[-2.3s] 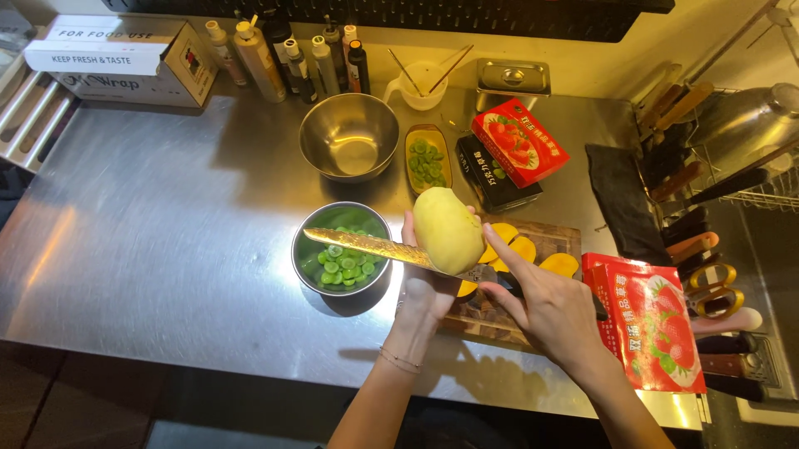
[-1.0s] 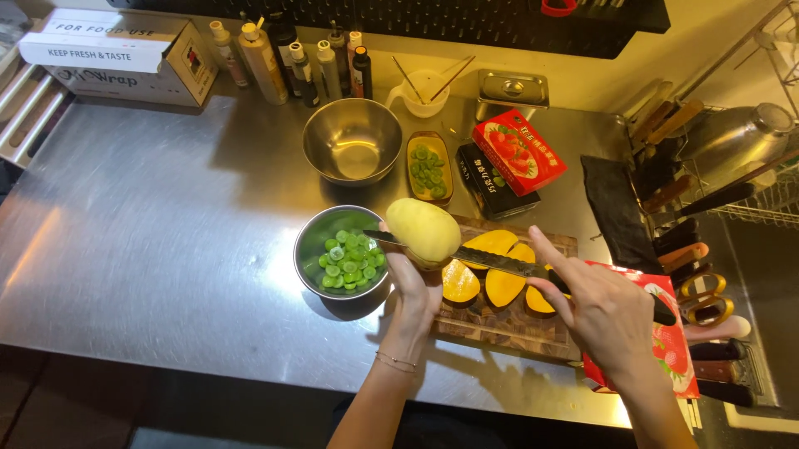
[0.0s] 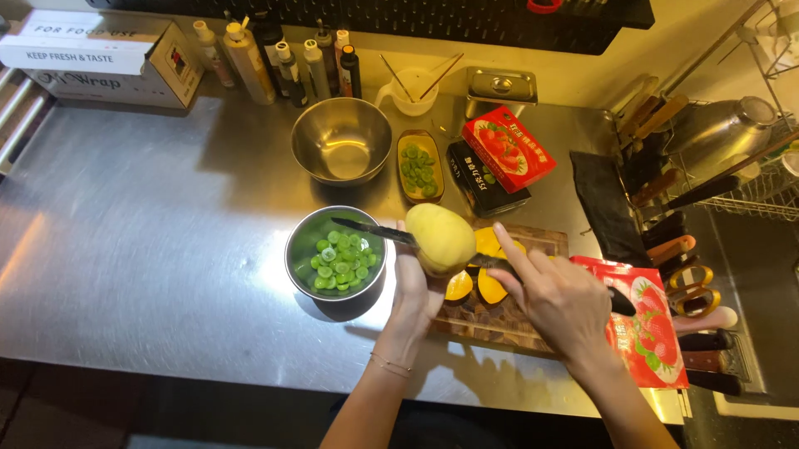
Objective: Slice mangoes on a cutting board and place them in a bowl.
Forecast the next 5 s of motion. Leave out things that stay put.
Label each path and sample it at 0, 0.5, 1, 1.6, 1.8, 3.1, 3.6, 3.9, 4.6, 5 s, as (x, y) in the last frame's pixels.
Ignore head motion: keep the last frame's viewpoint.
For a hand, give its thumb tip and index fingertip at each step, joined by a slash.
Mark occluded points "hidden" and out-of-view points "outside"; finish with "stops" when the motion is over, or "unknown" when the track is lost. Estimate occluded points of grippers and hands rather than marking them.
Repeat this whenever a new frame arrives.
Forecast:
long serrated knife with black handle: (481, 261) (466, 336) (456, 329) (442, 312) (451, 326) (439, 330) (450, 337) (443, 335) (447, 342) (517, 401)
yellow mango: (441, 238) (424, 306) (426, 290) (424, 287) (422, 284) (412, 283) (415, 281) (418, 284) (433, 279) (451, 226)
left hand: (395, 227)/(437, 217) (395, 287)/(423, 295) (434, 300)/(411, 279) (426, 290)/(407, 272) (424, 286)/(406, 271) (407, 284)/(395, 273) (412, 282)/(398, 270) (414, 285)/(398, 265) (450, 291)/(419, 251) (482, 239)/(448, 201)
right hand: (492, 275)/(498, 225) (473, 348)/(482, 336) (462, 341)/(478, 354) (446, 324)/(462, 337) (453, 333)/(470, 345) (448, 341)/(461, 352) (457, 354)/(472, 367) (452, 351)/(464, 362) (461, 364)/(474, 378) (541, 427)/(541, 420)

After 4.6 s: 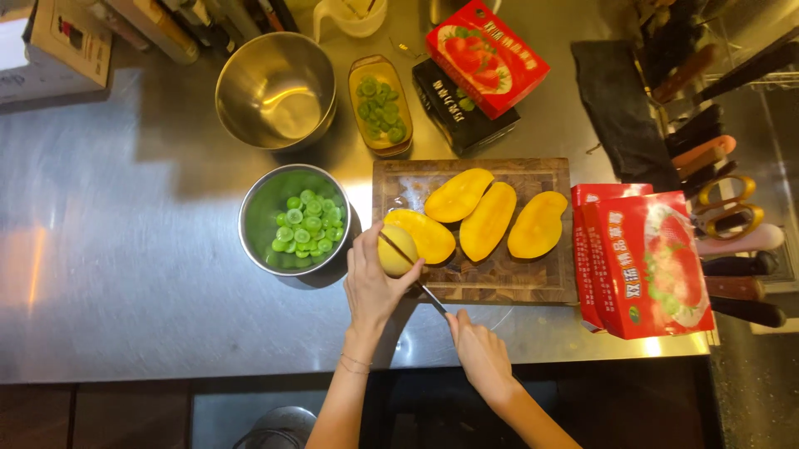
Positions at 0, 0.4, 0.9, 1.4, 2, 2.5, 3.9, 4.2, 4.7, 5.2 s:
long serrated knife with black handle: (434, 302) (517, 350) (680, 319) (576, 183) (352, 304) (362, 301) (420, 288) (418, 282) (442, 290) (438, 304)
yellow mango: (396, 251) (400, 189) (536, 184) (469, 235) (362, 237) (367, 237) (387, 261) (383, 253) (401, 261) (402, 282)
left hand: (418, 260)/(374, 222) (440, 200)/(392, 158) (554, 197)/(542, 161) (486, 262)/(420, 210) (326, 223)/(376, 210) (334, 220)/(375, 196) (342, 234)/(375, 197) (327, 228)/(354, 192) (357, 238)/(386, 222) (386, 282)/(386, 276)
right hand: (450, 324)/(467, 334) (542, 375)/(543, 365) (688, 368)/(647, 347) (520, 249)/(497, 247) (403, 313)/(387, 263) (406, 316)/(393, 260) (447, 315)/(441, 261) (449, 305)/(447, 249) (473, 313)/(486, 269) (453, 327)/(471, 337)

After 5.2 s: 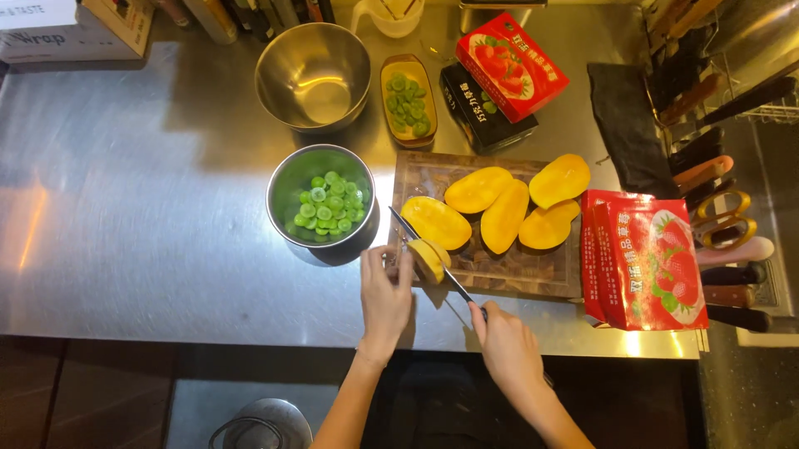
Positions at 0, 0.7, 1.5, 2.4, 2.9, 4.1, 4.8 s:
long serrated knife with black handle: (457, 286) (443, 263) (441, 276) (445, 280) (443, 284) (512, 336) outside
yellow mango: (427, 259) (418, 239) (415, 243) (417, 240) (421, 250) (417, 188) outside
left hand: (413, 257)/(410, 254) (435, 248)/(419, 221) (432, 253)/(416, 225) (429, 250)/(411, 223) (446, 262)/(432, 220) (448, 179)/(438, 149) outside
right hand: (472, 308)/(487, 320) (450, 284)/(467, 298) (446, 292)/(465, 306) (451, 299)/(469, 314) (447, 297)/(465, 308) (510, 380)/(521, 391) outside

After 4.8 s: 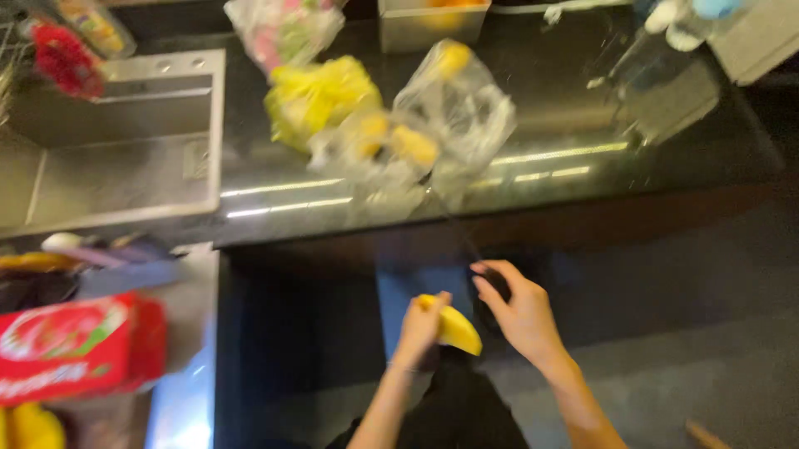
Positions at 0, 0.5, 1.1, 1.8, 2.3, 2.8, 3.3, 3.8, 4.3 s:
long serrated knife with black handle: (472, 247) (582, 141) (442, 94) (463, 78) (447, 75) (190, 356) outside outside outside
yellow mango: (452, 326) (408, 152) (408, 152) (408, 152) (408, 152) hidden hidden hidden hidden
yellow mango: (371, 133) (371, 133) (371, 133) (369, 133) (390, 173) outside outside outside outside
clear plastic bag: (371, 156) (371, 156) (391, 124) (376, 140) (390, 107) hidden hidden hidden hidden
left hand: (436, 298)/(431, 305) (426, 132)/(427, 122) (417, 135)/(421, 117) (382, 140)/(361, 133) (406, 171)/(370, 168) outside outside outside outside
right hand: (477, 288)/(477, 272) (573, 187)/(571, 193) (427, 137)/(438, 131) (450, 113)/(461, 114) (450, 120)/(443, 146) (235, 353)/(247, 379) outside outside outside

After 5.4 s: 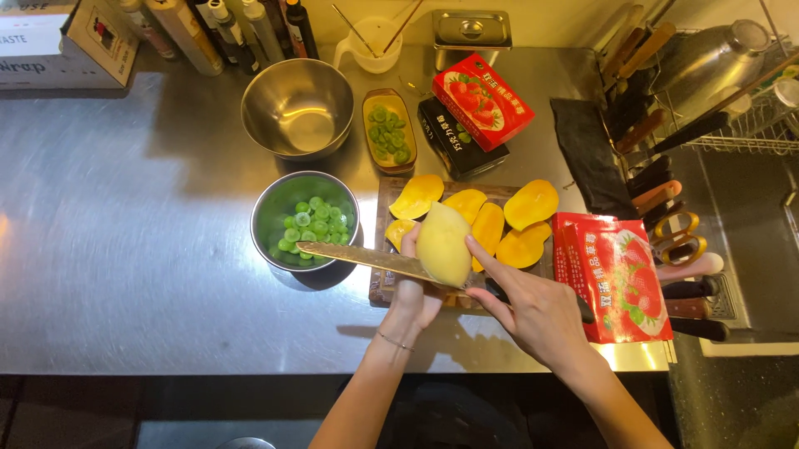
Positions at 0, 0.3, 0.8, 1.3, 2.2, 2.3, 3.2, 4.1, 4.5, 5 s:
long serrated knife with black handle: (443, 276) (475, 279) (464, 268) (487, 273) (473, 263) (479, 260) (478, 230) (628, 229) (589, 230) (474, 274)
yellow mango: (444, 244) (441, 247) (448, 248) (435, 241) (436, 252) (424, 243) (443, 253) (531, 281) (474, 227) (412, 228)
left hand: (412, 228)/(444, 223) (412, 230)/(441, 225) (409, 233)/(437, 223) (399, 225)/(425, 212) (395, 233)/(412, 198) (388, 228)/(406, 195) (403, 228)/(438, 203) (526, 308)/(530, 260) (473, 229)/(476, 219) (402, 211)/(401, 198)
right hand: (470, 298)/(473, 240) (489, 296)/(496, 242) (477, 288)/(480, 236) (500, 289)/(500, 241) (491, 283)/(489, 231) (497, 283)/(496, 230) (495, 254)/(493, 202) (645, 258)/(663, 232) (566, 263)/(539, 265) (449, 267)/(456, 234)

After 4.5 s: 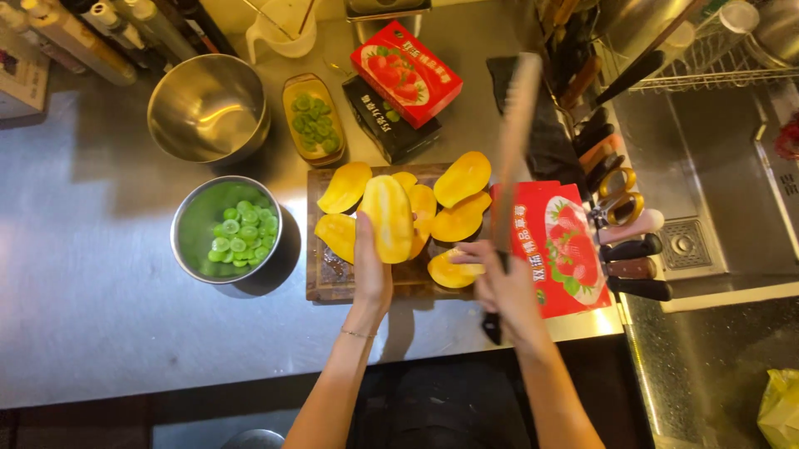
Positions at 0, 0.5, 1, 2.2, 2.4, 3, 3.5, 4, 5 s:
long serrated knife with black handle: (507, 206) (372, 273) (300, 271) (316, 256) (349, 253) (331, 239) (340, 235) (354, 245) (341, 225)
yellow mango: (387, 218) (317, 229) (294, 220) (316, 219) (308, 219) (331, 218) (340, 228) (328, 242) (332, 251)
cut mango half: (454, 268) (425, 277) stops
left hand: (380, 222)/(393, 207) (297, 214)/(305, 198) (245, 203)/(287, 176) (259, 203)/(294, 168) (262, 201)/(292, 169) (284, 200)/(313, 174) (296, 203)/(319, 179) (286, 208)/(324, 180) (291, 217)/(333, 187)
right hand: (483, 245)/(464, 248) (344, 270)/(351, 233) (342, 286)/(334, 241) (346, 272)/(334, 215) (373, 270)/(363, 213) (356, 259)/(342, 208) (372, 257)/(359, 207) (378, 265)/(367, 215) (364, 246)/(353, 195)

